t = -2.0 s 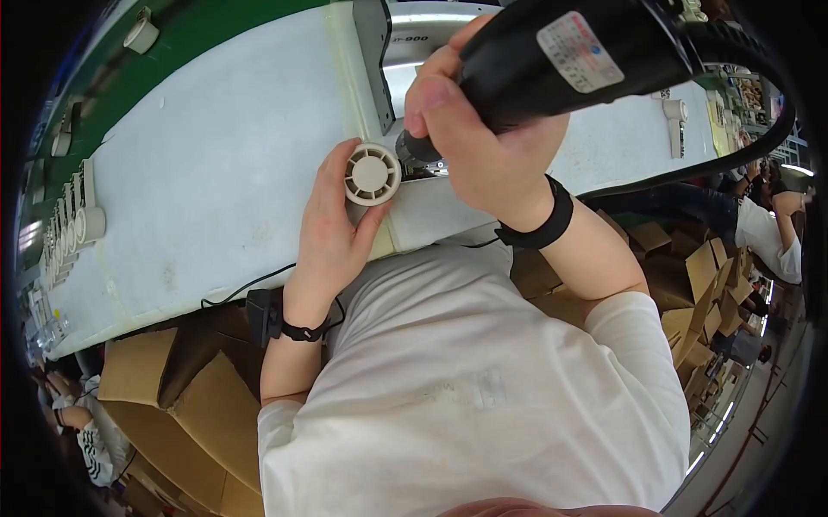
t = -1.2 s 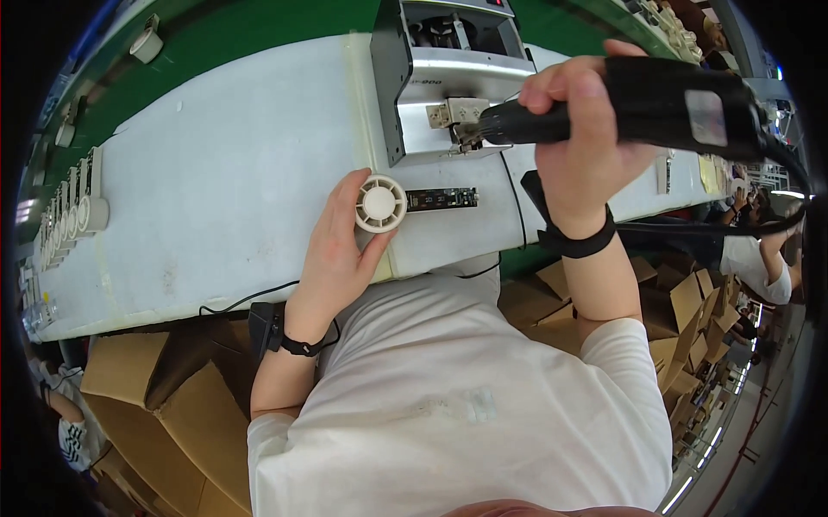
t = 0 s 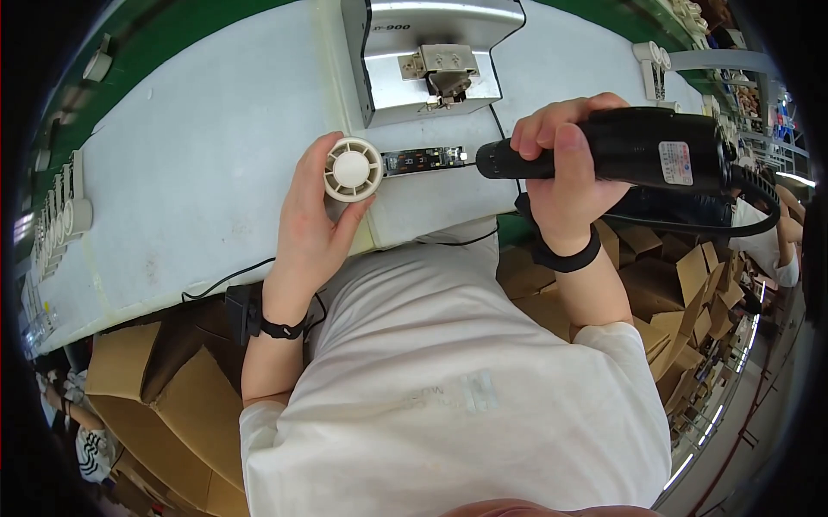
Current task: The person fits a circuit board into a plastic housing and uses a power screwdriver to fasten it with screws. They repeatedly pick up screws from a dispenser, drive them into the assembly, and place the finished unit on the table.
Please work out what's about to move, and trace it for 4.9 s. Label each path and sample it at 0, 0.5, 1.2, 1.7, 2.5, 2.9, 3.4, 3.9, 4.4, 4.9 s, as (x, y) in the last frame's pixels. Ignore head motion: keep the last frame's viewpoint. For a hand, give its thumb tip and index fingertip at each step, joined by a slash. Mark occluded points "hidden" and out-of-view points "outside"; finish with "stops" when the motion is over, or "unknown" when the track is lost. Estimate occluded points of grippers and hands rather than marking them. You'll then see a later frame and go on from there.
black electric screwdriver: (608, 150) (587, 156) (591, 168) (616, 178) (613, 173) (638, 173) (595, 33) (618, 91) (587, 86) (571, 80)
white fan housing with circuit board: (380, 167) (372, 163) (154, 16) (134, 34) (103, 68) stops
white fan housing with circuit board: hidden hidden hidden (673, 84) (677, 80) (259, 310) (354, 168) (358, 165) stops
left hand: (366, 195)/(338, 136) (356, 192)/(330, 131) (161, 32)/(129, 52) outside (624, 55)/(623, 16) (242, 316)/(191, 240) (355, 184)/(302, 145) (358, 186)/(305, 146) unknown
right hand: (553, 127)/(586, 88) (517, 137)/(552, 108) (615, 153)/(607, 150) (623, 168)/(617, 157) (621, 164)/(617, 153) (657, 161)/(652, 144) outside (570, 57)/(586, 20) (545, 66)/(560, 32) (489, 68)/(501, 60)

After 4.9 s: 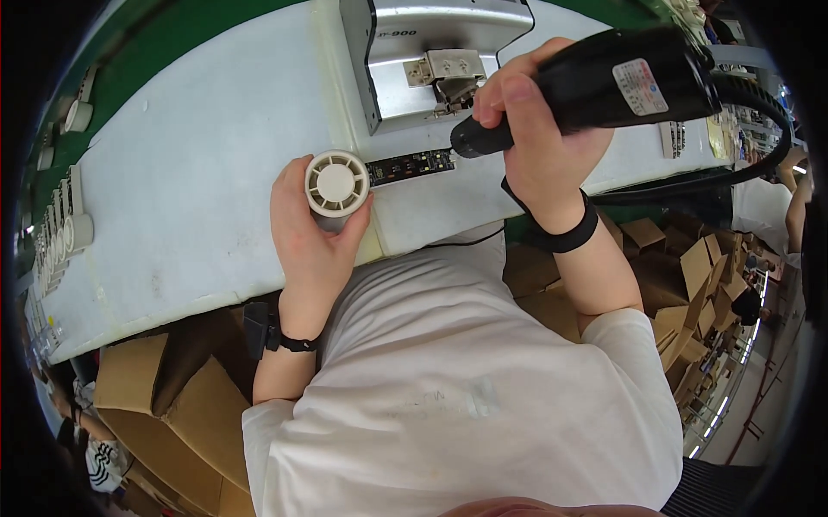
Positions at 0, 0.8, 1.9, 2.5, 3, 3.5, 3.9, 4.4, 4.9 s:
black electric screwdriver: (585, 93) (620, 63) (538, 130) (537, 145) (539, 237) (520, 257) (526, 164) (510, 156) (513, 157)
left hand: (363, 197)/(311, 156) (362, 195)/(307, 149) (366, 190)/(316, 145) (368, 192)/(315, 146) (379, 217)/(372, 204) (382, 224)/(373, 196) (362, 199)/(314, 140) stops
right hand: (502, 80)/(514, 71) (592, 49)/outside (450, 127)/(476, 40) (459, 147)/(482, 47) (534, 250)/(548, 72) (496, 281)/(509, 94) (470, 161)/(495, 46) (443, 149)/(467, 51) (364, 170)/(391, 103)

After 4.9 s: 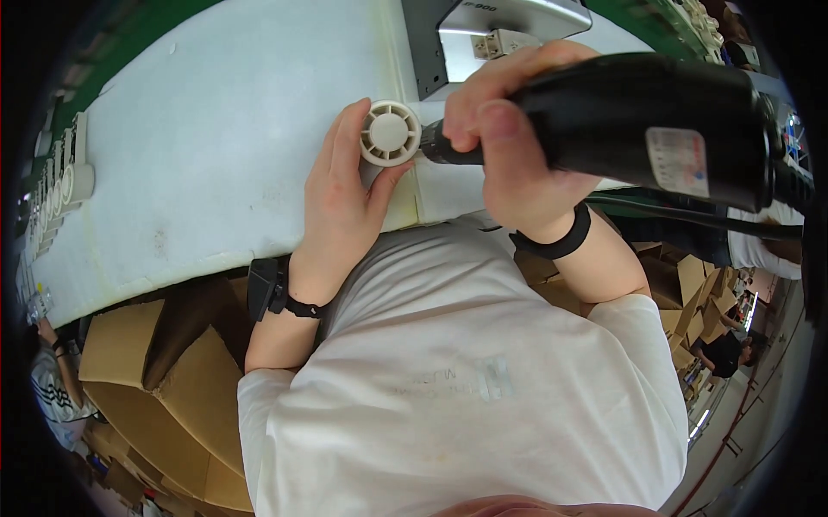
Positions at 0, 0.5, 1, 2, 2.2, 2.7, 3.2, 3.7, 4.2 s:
black electric screwdriver: (605, 123) (688, 71) (676, 107) (651, 161) (648, 162) (673, 73) (657, 98) (626, 70) (633, 80)
white fan housing with circuit board: (401, 134) (437, 144) (440, 141) (444, 142) (443, 143) (442, 144) (437, 138) stops
right hand: (464, 112)/(502, 57) (645, 10)/outside (636, 58)/(651, 32) (610, 135)/(636, 107) (602, 133)/(627, 105) (632, 16)/(652, 4) (579, 50)/(608, 32) (488, 53)/(505, 53) (491, 55)/(508, 65)

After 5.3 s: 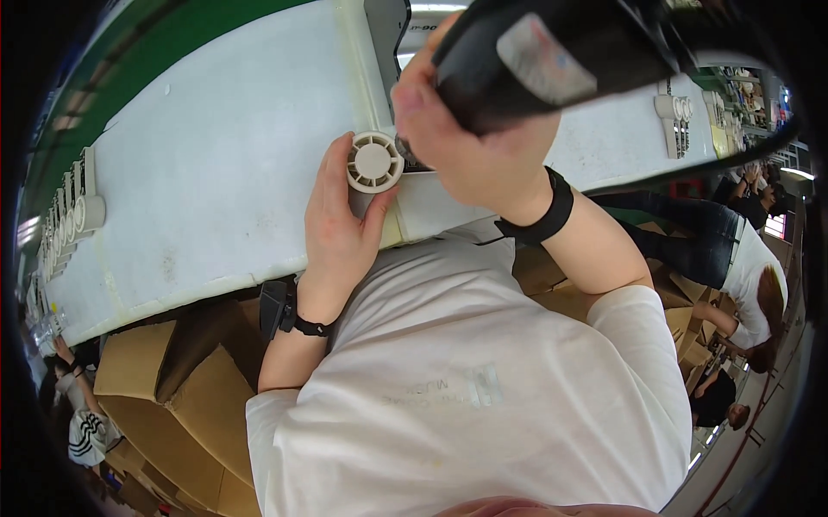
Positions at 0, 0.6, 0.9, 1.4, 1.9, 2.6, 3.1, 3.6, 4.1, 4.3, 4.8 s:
black electric screwdriver: (537, 62) (638, 122) (610, 158) (591, 160) (581, 155) (594, 162) (642, 65) (634, 66) (616, 93) (616, 93) (541, 40)
white fan housing with circuit board: (386, 162) (319, 223) (150, 87) (121, 84) (99, 84) stops
white fan housing with circuit board: hidden hidden hidden (684, 128) (684, 128) (622, 136) (394, 164) (400, 163) (399, 162) (398, 162) (384, 163)
left hand: (384, 189)/(345, 135) (325, 229)/(303, 168) (154, 102)/(135, 118) (152, 9)/(121, 22) (648, 101)/(667, 85) (560, 138)/(555, 60) (383, 188)/(346, 138) (392, 190)/(350, 135) (389, 190)/(348, 136) (389, 190)/(348, 136) (364, 189)/(328, 140)
right hand: (385, 99)/(418, 63) (654, 97)/(647, 68) (630, 135)/(622, 136) (602, 142)/(592, 135) (582, 138)/(575, 126) (610, 147)/(600, 134) (589, 28)/(608, 2) (574, 31)/(585, 3) (576, 71)/(587, 43) (576, 71)/(587, 45) (481, 79)/(513, 47)

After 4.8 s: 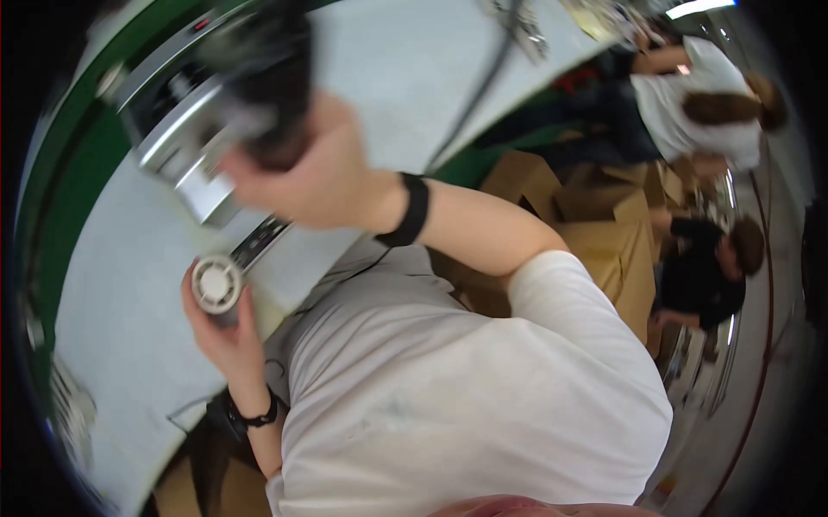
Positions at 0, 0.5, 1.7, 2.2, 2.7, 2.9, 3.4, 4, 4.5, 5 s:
black electric screwdriver: (265, 84) (265, 77) (396, 127) (390, 126) (384, 126) (376, 142) (373, 147) (261, 65) (197, 166) (238, 133)
right hand: (233, 167)/(243, 115) (233, 145)/(248, 99) (339, 132)/(348, 68) unknown

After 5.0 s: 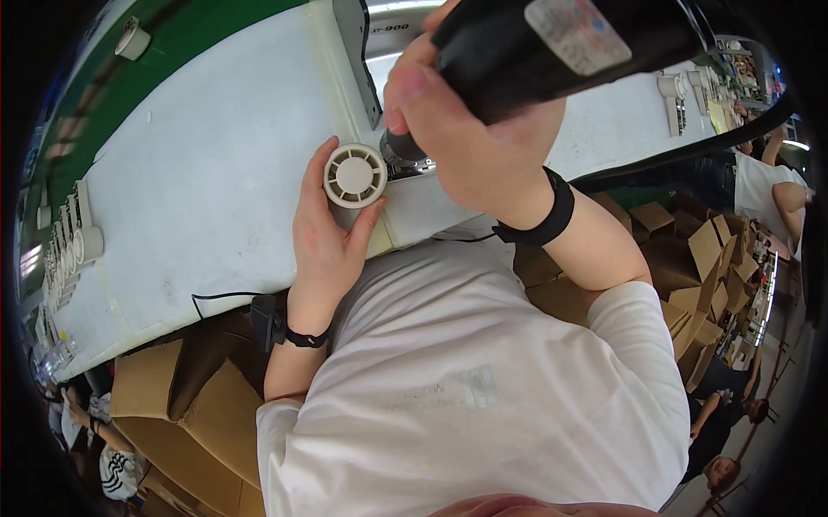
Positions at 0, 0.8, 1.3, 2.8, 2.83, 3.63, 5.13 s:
black electric screwdriver: (537, 58) (656, 62) (630, 37) (509, 137) (506, 141) (618, 138) (605, 183)
white fan housing with circuit board: (373, 172) (383, 170) (382, 170) (382, 166) (385, 168) (175, 165) hidden
white fan housing with circuit board: hidden hidden hidden hidden hidden (692, 47) (682, 61)
left hand: (377, 198)/(331, 143) (375, 193)/(330, 145) (377, 196)/(330, 146) (376, 189)/(328, 137) (381, 192)/(333, 140) (167, 186)/(153, 163) (630, 31)/(648, 24)
right hand: (377, 121)/(396, 94) (548, 5)/(563, 4) outside (400, 136)/(422, 89) (405, 142)/(429, 95) (642, 121)/(632, 113) (601, 190)/(599, 157)

